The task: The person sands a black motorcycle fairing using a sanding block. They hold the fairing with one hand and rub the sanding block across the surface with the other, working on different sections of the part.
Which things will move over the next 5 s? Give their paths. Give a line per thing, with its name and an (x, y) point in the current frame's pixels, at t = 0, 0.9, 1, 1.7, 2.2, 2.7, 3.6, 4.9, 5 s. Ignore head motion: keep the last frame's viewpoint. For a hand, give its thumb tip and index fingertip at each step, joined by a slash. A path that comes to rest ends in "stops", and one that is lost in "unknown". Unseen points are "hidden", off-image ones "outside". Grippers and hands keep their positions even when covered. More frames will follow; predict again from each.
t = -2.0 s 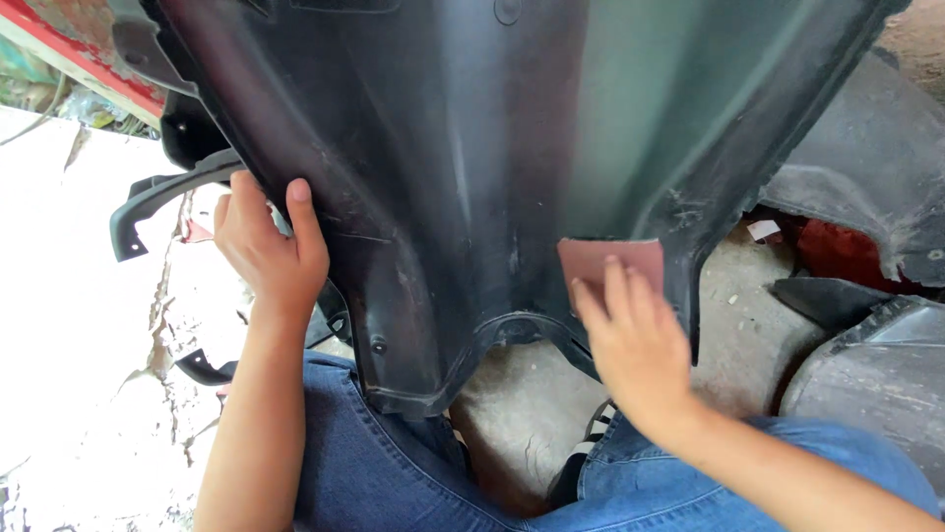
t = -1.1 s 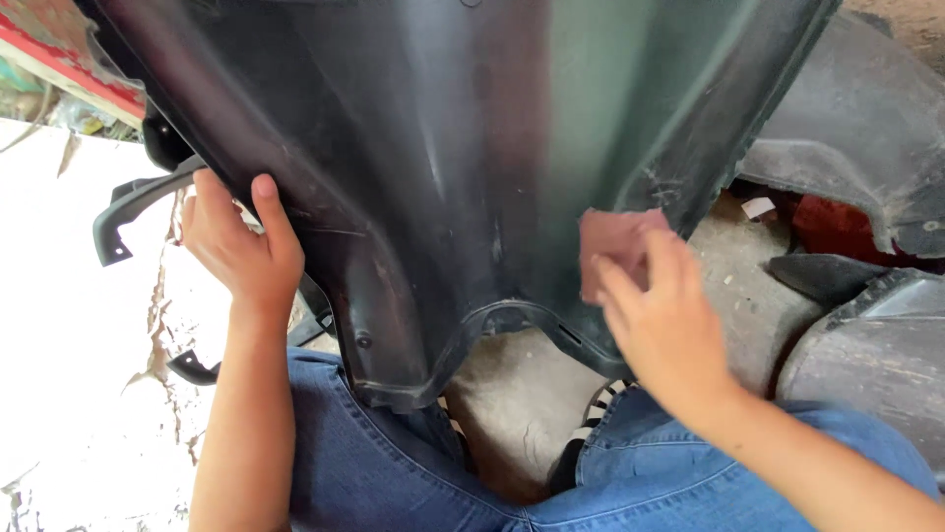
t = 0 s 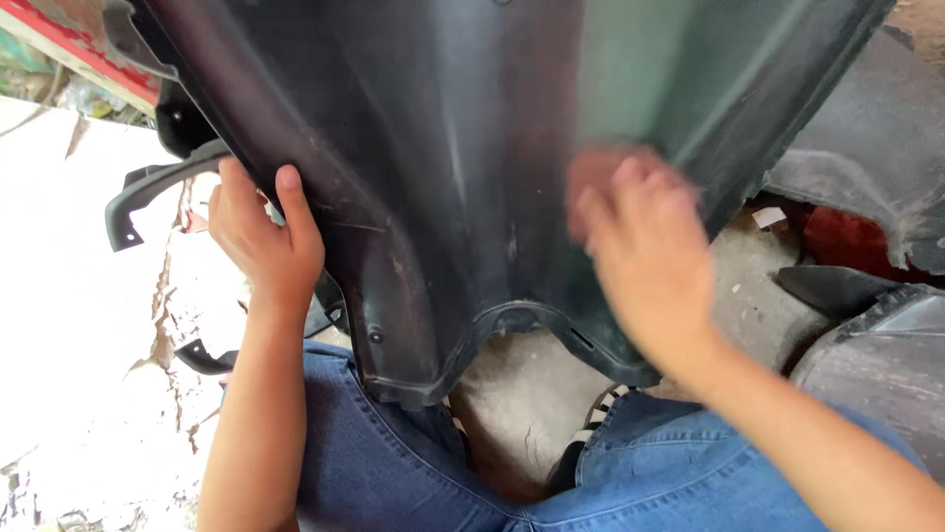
reddish-brown sandpaper piece: (617, 189) (638, 165) (593, 218) (644, 166) (600, 176) (523, 226) (438, 329) (442, 337) (468, 305)
left hand: (290, 168)/(265, 172) (296, 170)/(272, 182) (295, 170)/(269, 179) (294, 170)/(272, 180) (296, 173)/(268, 181) (300, 178)/(263, 171) (311, 176)/(281, 172) (324, 171)/(306, 172) (325, 171)/(306, 175)
right hand: (606, 251)/(590, 205) (611, 213)/(599, 175) (600, 258)/(582, 220) (603, 239)/(589, 195) (588, 223)/(568, 183) (542, 273)/(509, 236) (461, 377)/(430, 336) (483, 372)/(446, 347) (493, 353)/(460, 325)

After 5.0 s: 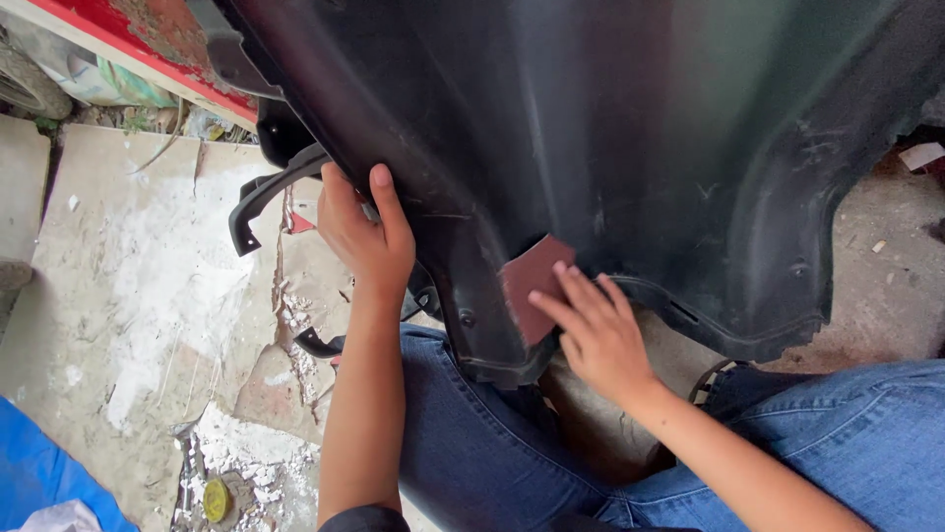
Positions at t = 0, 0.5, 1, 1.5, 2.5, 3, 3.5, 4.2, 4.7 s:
black plastic motorcycle fairing: (571, 103) (575, 99) (582, 97) (589, 90) (605, 92) stops
reddish-brown sandpaper piece: (536, 287) (512, 276) (501, 241) (509, 188) (421, 115) (493, 166) (568, 250) (528, 258) (498, 190)
left hand: (381, 168)/(366, 174) (382, 170)/(367, 182) (386, 177)/(369, 170) (367, 182)/(368, 164) (373, 180)/(378, 202) (370, 180)/(381, 201) (375, 182)/(385, 198) (383, 181)/(386, 201) (383, 184)/(386, 197)
right hand: (565, 334)/(528, 308) (501, 325)/(502, 275) (500, 276)/(515, 224) (488, 231)/(507, 174) (398, 176)/(415, 93) (481, 212)/(493, 151) (546, 291)/(557, 243) (514, 298)/(532, 248) (483, 234)/(491, 185)

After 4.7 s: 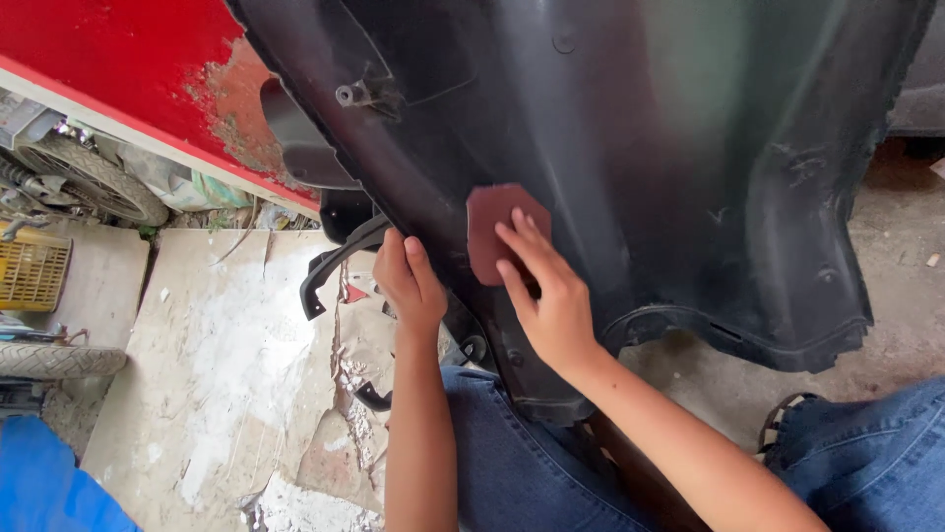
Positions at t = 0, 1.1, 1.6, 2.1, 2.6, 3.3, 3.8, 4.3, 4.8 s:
reddish-brown sandpaper piece: (506, 232) (463, 219) (467, 234) (474, 245) (476, 247) (479, 244) (476, 242) (503, 269) (520, 296)
left hand: (412, 238)/(416, 249) (414, 240)/(419, 253) (413, 241)/(416, 256) (410, 239)/(418, 253) (409, 241)/(416, 256) (407, 239)/(417, 230) stops
right hand: (498, 270)/(500, 229) (465, 267)/(469, 202) (467, 274)/(463, 233) (473, 276)/(487, 225) (479, 273)/(489, 228) (478, 268)/(489, 216) (478, 262)/(488, 211) (504, 290)/(515, 241) (520, 315)/(536, 272)

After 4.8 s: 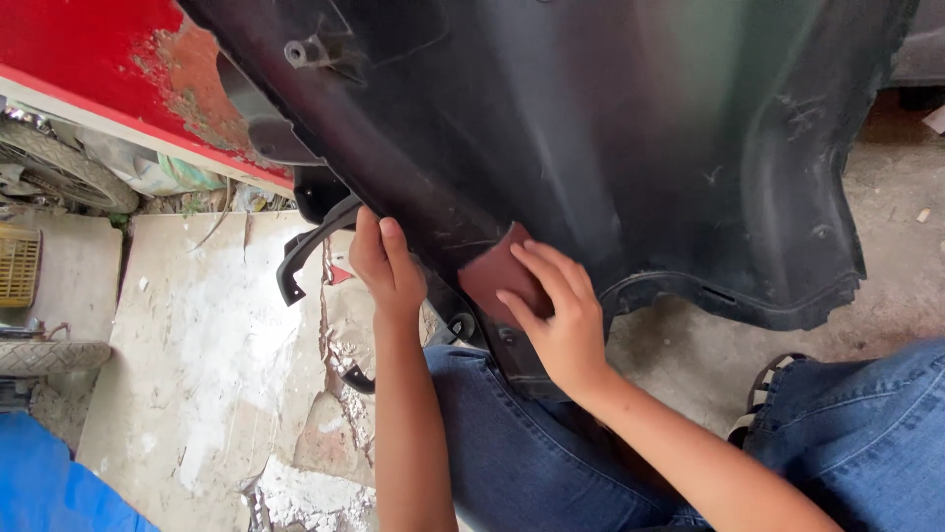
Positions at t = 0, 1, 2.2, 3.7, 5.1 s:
black plastic motorcycle fairing: (573, 103) (576, 135) (587, 137) stops
reddish-brown sandpaper piece: (505, 275) (536, 337) (496, 232) (590, 298) (564, 332)
left hand: (386, 219)/(396, 209) (389, 221)/(397, 223) (384, 227)/(393, 220) (387, 224)/(384, 193) (388, 223)/(393, 206)
right hand: (506, 295)/(519, 249) (534, 354)/(557, 309) (502, 259)/(516, 204) (588, 319)/(599, 276) (570, 363)/(583, 312)

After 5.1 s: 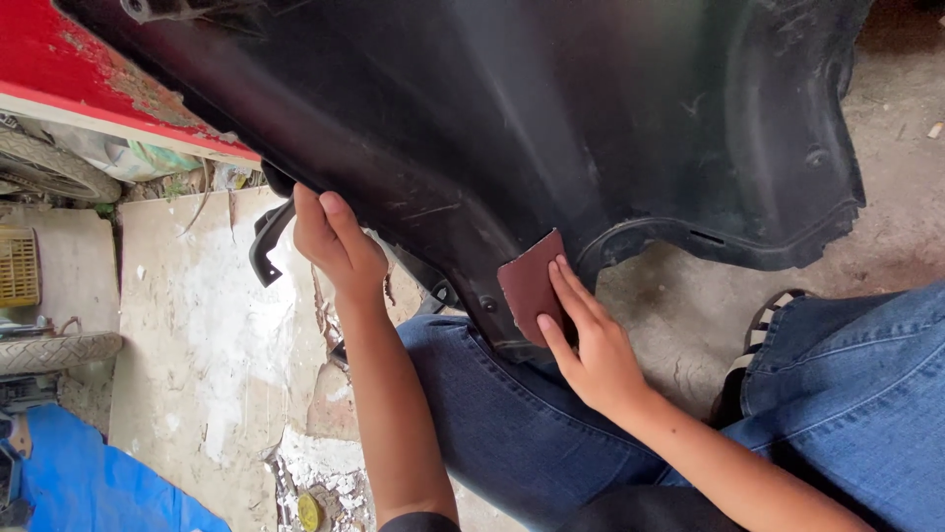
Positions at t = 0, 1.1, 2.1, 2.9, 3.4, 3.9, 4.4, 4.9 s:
reddish-brown sandpaper piece: (536, 287) (561, 310) (579, 284) (579, 286) (576, 297) (620, 274) (634, 258) (633, 252)
right hand: (543, 318)/(555, 263) (570, 339)/(580, 282) (581, 316)/(587, 267) (586, 312)/(593, 262) (581, 316)/(614, 258) (622, 296)/(622, 280) (627, 270)/(650, 245) (623, 261)/(647, 245)

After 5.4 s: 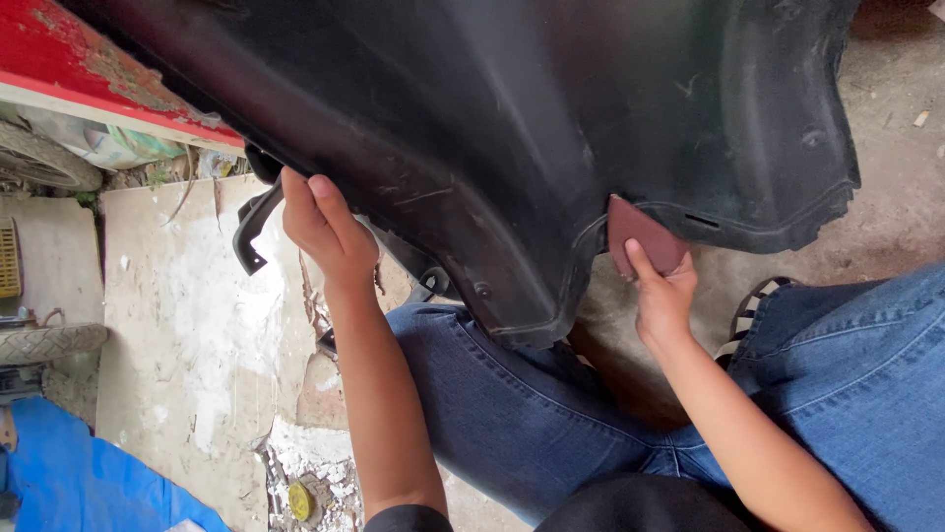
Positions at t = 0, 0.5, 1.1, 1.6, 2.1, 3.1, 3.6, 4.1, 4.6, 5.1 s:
black plastic motorcycle fairing: (527, 59) (519, 58) (509, 55) (508, 56) (512, 60) (505, 57) (489, 50) (489, 17) (473, 18) (507, 8)
reddish-brown sandpaper piece: (642, 239) (634, 245) (631, 251) (624, 252) (637, 233) (631, 231) (631, 229) (625, 226) stops
left hand: (314, 176)/(313, 152) (311, 180)/(316, 170) (313, 180)/(318, 169) (310, 181)/(326, 182) (312, 180)/(324, 180) (309, 185)/(310, 158) (308, 198)/(299, 154) (293, 202)/(310, 161) (300, 216)/(348, 212) (315, 222)/(356, 225)
right hand: (628, 244)/(643, 228) (614, 257)/(629, 243) (628, 260)/(644, 246) (612, 266)/(655, 207) (627, 256)/(634, 219) (626, 242)/(646, 221) (623, 241)/(631, 219) (618, 241)/(626, 225) (614, 236)/(630, 211) (615, 234)/(668, 243)

